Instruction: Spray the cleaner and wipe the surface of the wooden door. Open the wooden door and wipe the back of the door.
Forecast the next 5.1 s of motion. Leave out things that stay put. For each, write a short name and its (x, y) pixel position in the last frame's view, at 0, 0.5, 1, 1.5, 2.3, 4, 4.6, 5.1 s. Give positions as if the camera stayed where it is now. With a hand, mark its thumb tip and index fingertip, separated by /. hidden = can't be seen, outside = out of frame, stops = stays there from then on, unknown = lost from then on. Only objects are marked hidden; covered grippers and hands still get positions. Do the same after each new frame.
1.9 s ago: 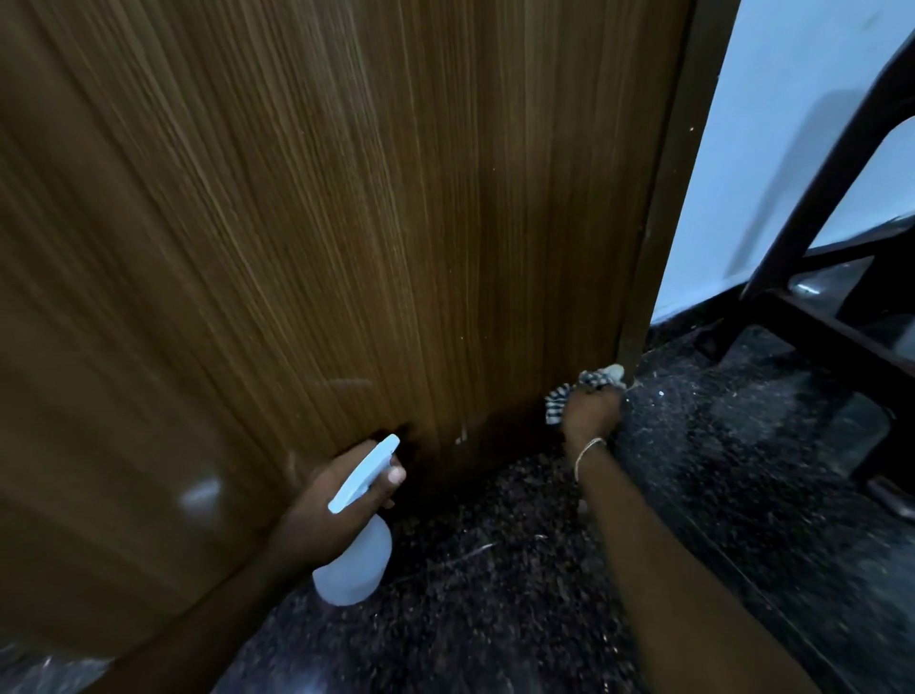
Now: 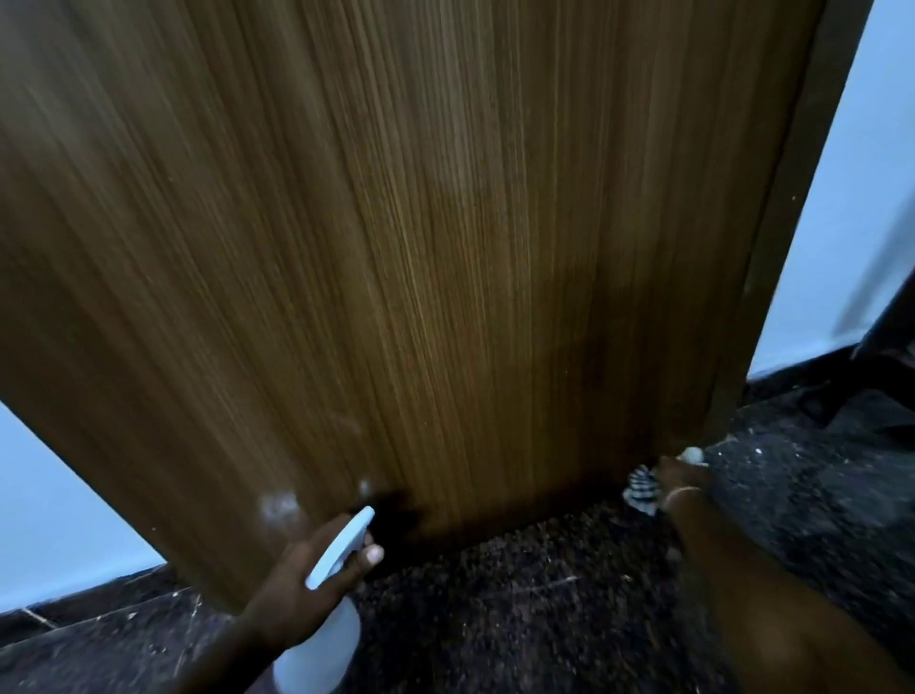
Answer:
white spray bottle: (323, 622) (324, 571) (276, 280) hidden hidden hidden hidden hidden
striped cleaning cloth: hidden (640, 442) (549, 245) outside hidden hidden hidden hidden
brown wooden door: (429, 229) (429, 229) (429, 229) (429, 229) outside hidden hidden hidden
left hand: (379, 548)/(369, 537) (362, 478)/(351, 495) (335, 163)/(316, 184) unknown

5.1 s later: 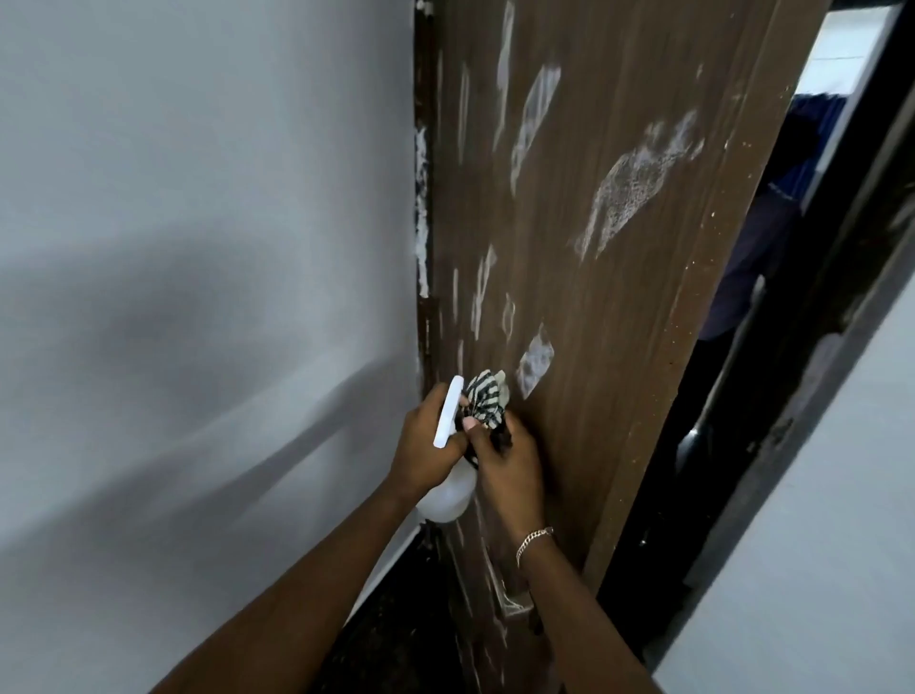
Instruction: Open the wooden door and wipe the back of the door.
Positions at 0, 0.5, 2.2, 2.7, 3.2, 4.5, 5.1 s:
white spray bottle: (448, 477) (495, 445) (477, 281) (492, 238) (463, 106) (419, 31) (436, 20)
striped cleaning cloth: (488, 398) (553, 400) (505, 247) (543, 233) (555, 9) outside outside
brown wooden door: (586, 286) (600, 72) stops
left hand: (472, 434)/(465, 408) (527, 392)/(523, 377) (499, 245)/(499, 221) (460, 239)/(443, 233) (476, 47)/(471, 56) outside outside
right hand: (468, 421)/(471, 405) (570, 403)/(560, 387) (518, 249)/(518, 240) unknown

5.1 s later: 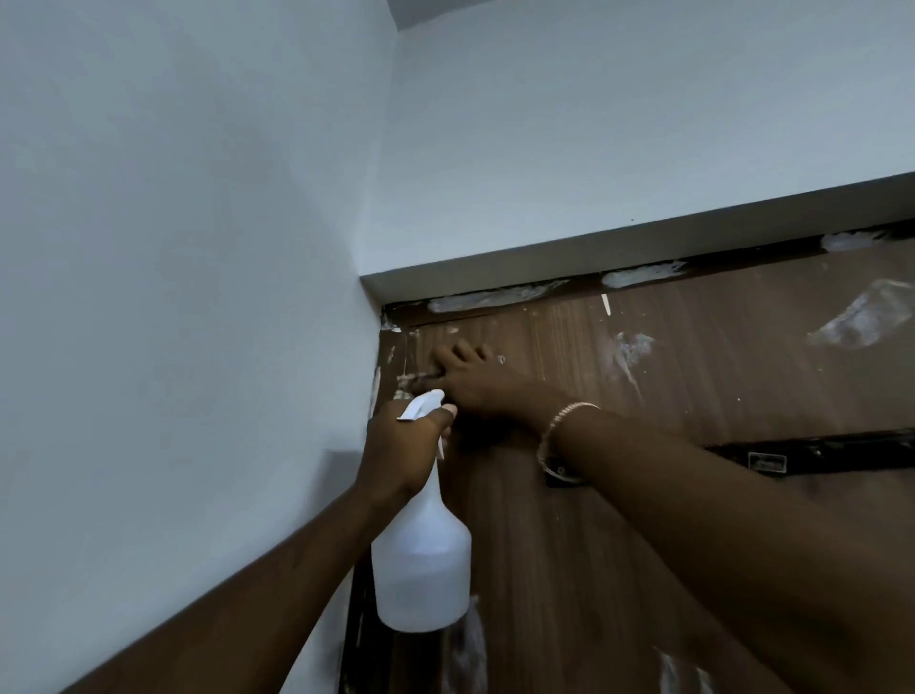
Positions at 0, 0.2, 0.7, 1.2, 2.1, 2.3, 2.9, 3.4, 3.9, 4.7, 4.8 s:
white spray bottle: (422, 532) (425, 538) (455, 527) (568, 552) (628, 549) (667, 541) (804, 549) (877, 527) (849, 539) outside outside
striped cleaning cloth: (407, 386) (511, 359) (592, 328) (684, 295) (759, 332) (698, 382) (902, 386) (863, 372) outside outside outside
left hand: (442, 405)/(440, 413) (449, 411)/(445, 400) (479, 402)/(474, 408) (591, 425)/(596, 462) (645, 404)/(658, 421) (682, 396)/(694, 405) (800, 394)/(826, 404) (876, 379)/(903, 396) (847, 392)/(893, 397) outside outside
right hand: (439, 403)/(422, 378) (529, 358)/(515, 329) (618, 325)/(597, 299) (704, 300)/(694, 264) (791, 336)/(750, 308) (742, 375)/(696, 360) outside/(885, 366) (903, 371)/(861, 361) outside/(911, 379) outside outside

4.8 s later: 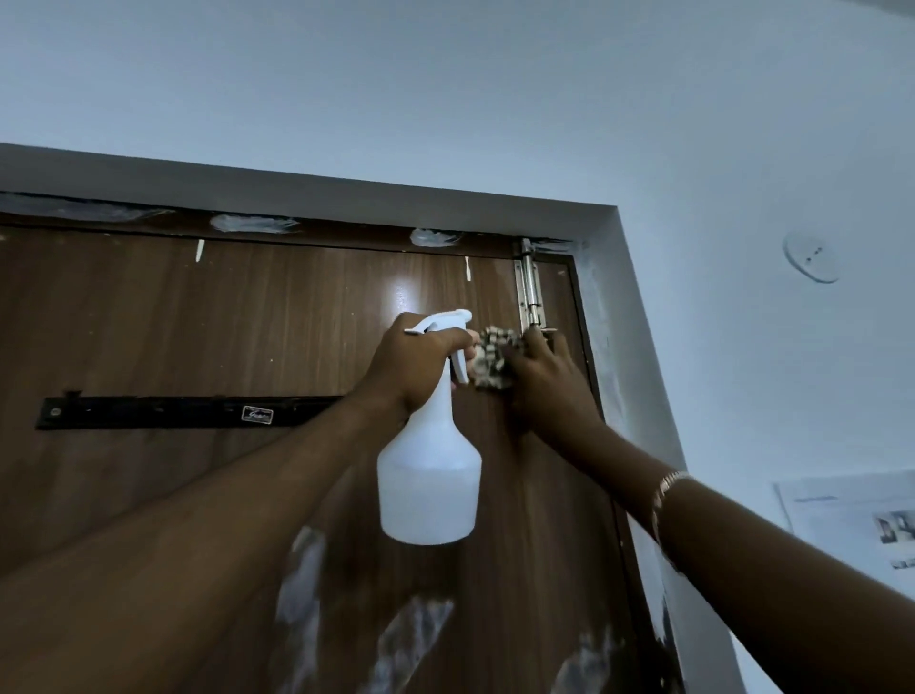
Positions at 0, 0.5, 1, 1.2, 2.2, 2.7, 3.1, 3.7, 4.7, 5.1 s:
white spray bottle: (430, 446) (476, 439) (460, 458) (469, 449) (469, 463) (477, 470) (495, 487) (502, 566) (424, 663) (395, 681)
striped cleaning cloth: (493, 358) (546, 278) (530, 285) (508, 274) (551, 311) (557, 322) (556, 362) (546, 401) (469, 457) (472, 533)
left hand: (460, 341)/(468, 351) (493, 334)/(495, 347) (487, 352)/(495, 362) (490, 344)/(497, 359) (495, 355)/(504, 378) (503, 365)/(505, 389) (524, 379)/(520, 405) (539, 438)/(525, 420) (444, 501)/(449, 523) (423, 516)/(409, 488)
right hand: (510, 392)/(507, 350) (561, 285)/(556, 281) (545, 284)/(540, 281) (513, 297)/(511, 272) (566, 308)/(558, 308) (574, 345)/(568, 333) (579, 382)/(562, 357) (573, 425)/(555, 387) (484, 497)/(471, 439) (495, 565)/(469, 511)

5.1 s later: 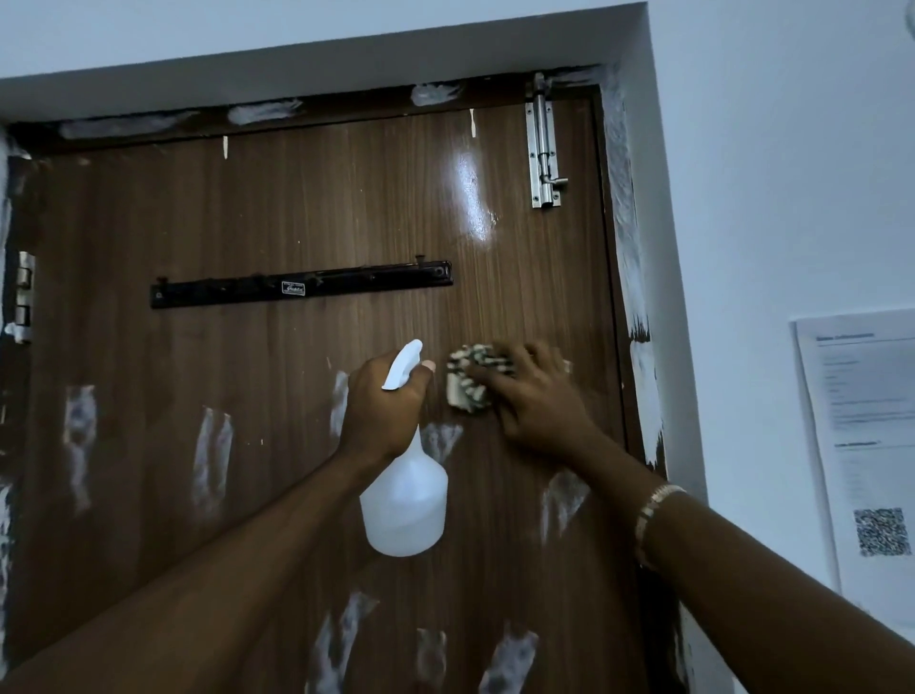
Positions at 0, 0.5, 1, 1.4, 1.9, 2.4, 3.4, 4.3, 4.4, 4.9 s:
white spray bottle: (405, 469) (388, 493) (309, 489) (256, 498) (210, 501) (185, 494) (12, 520) outside outside outside
striped cleaning cloth: (478, 376) (519, 390) (469, 343) (429, 300) (507, 313) (294, 399) (239, 337) (137, 344) (96, 331) (27, 304)
left hand: (421, 359)/(414, 339) (406, 383)/(400, 370) (336, 376)/(341, 391) (289, 387)/(289, 388) (237, 386)/(242, 366) (219, 380)/(227, 358) (57, 398)/(65, 376) outside outside outside
right hand: (497, 401)/(475, 359) (534, 418)/(517, 373) (471, 374)/(473, 333) (416, 332)/(442, 292) (499, 353)/(522, 306) (309, 426)/(300, 392) (243, 370)/(251, 332) (150, 378)/(145, 334) (107, 366)/(97, 319) (40, 325)/(36, 296)

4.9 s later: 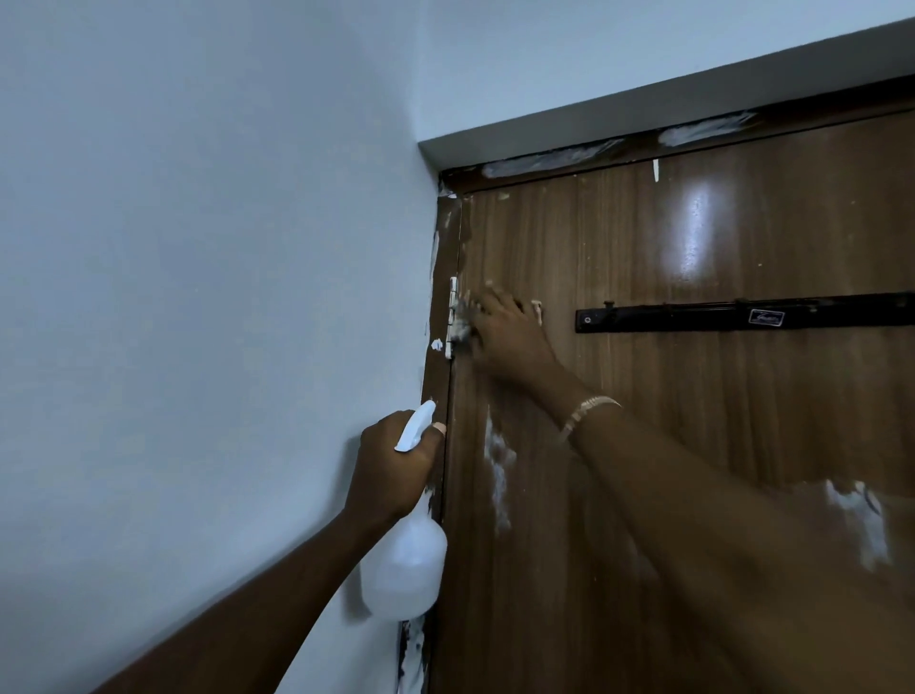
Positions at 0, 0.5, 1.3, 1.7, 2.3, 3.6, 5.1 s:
white spray bottle: (405, 537) (397, 552) (400, 649) (423, 650) (485, 669) outside outside
striped cleaning cloth: (467, 323) (466, 316) (500, 508) (523, 539) (699, 480) outside outside
left hand: (430, 425)/(423, 449) (425, 434)/(421, 463) (435, 531)/(426, 555) (458, 527)/(454, 500) (522, 548)/(511, 514) (756, 618)/(759, 617) outside
right hand: (479, 343)/(469, 316) (473, 342)/(469, 305) (525, 558)/(500, 502) (551, 587)/(524, 534) (713, 528)/(691, 470) outside outside

